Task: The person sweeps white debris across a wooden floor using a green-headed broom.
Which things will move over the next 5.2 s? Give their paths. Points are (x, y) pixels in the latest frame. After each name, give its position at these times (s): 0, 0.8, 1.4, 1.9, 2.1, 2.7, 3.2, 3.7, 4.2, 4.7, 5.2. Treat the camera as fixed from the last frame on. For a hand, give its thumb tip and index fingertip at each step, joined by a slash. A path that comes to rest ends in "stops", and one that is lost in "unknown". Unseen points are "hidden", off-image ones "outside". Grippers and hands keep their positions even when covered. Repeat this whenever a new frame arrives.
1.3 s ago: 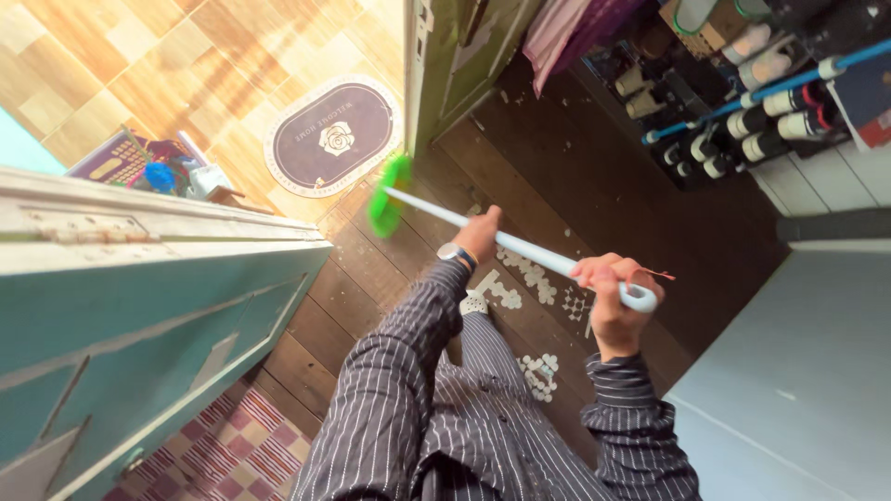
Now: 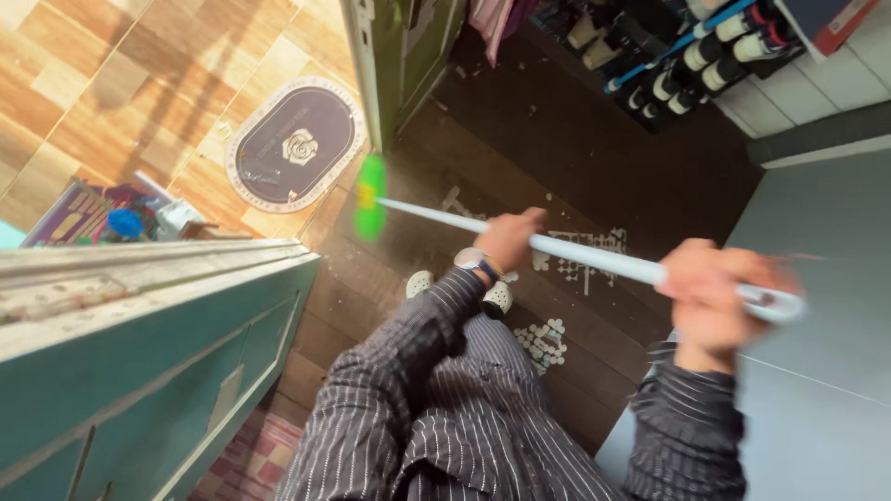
green-headed broom with white handle: (550, 245) (534, 193) (559, 66) (625, 109) (648, 85) (609, 118) (569, 112) (628, 122) (520, 160) (543, 176) (409, 194)
left hand: (531, 248)/(540, 232) (520, 206)/(525, 197) (566, 111)/(565, 90) (612, 129)/(618, 120) (648, 95)/(636, 101) (604, 137)/(605, 127) (573, 114)/(565, 122) (624, 124)/(609, 123) (488, 177)/(485, 159) (530, 189)/(520, 169) (408, 183)/(403, 175)
right hand: (711, 280)/(706, 298) (694, 173)/(692, 186) (562, 131)/(572, 137) (798, 82)/(784, 91) (732, 107)/(728, 116) (777, 55)/(763, 89) (630, 101)/(625, 121) (777, 122)/(783, 132) (641, 139)/(656, 149) (695, 141)/(705, 151) (505, 216)/(517, 228)

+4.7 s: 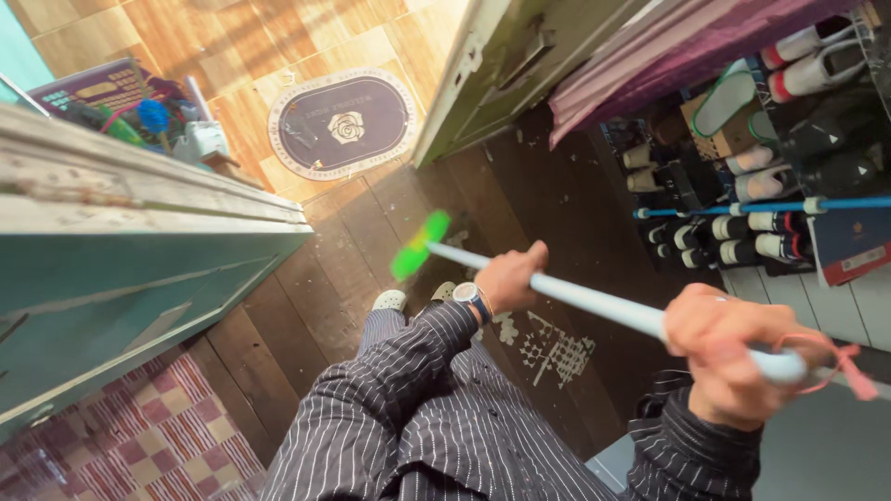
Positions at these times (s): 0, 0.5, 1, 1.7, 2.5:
green-headed broom with white handle: (557, 288) (429, 236) (479, 311) (439, 281) (433, 277)
left hand: (536, 285)/(536, 263) (430, 219)/(429, 211) (480, 305)/(487, 294) (443, 280)/(446, 275) (454, 246)/(441, 241)
right hand: (707, 346)/(712, 359) (509, 310)/(514, 326) (540, 343)/(559, 366) (633, 288)/(597, 309) (523, 374)/(533, 370)

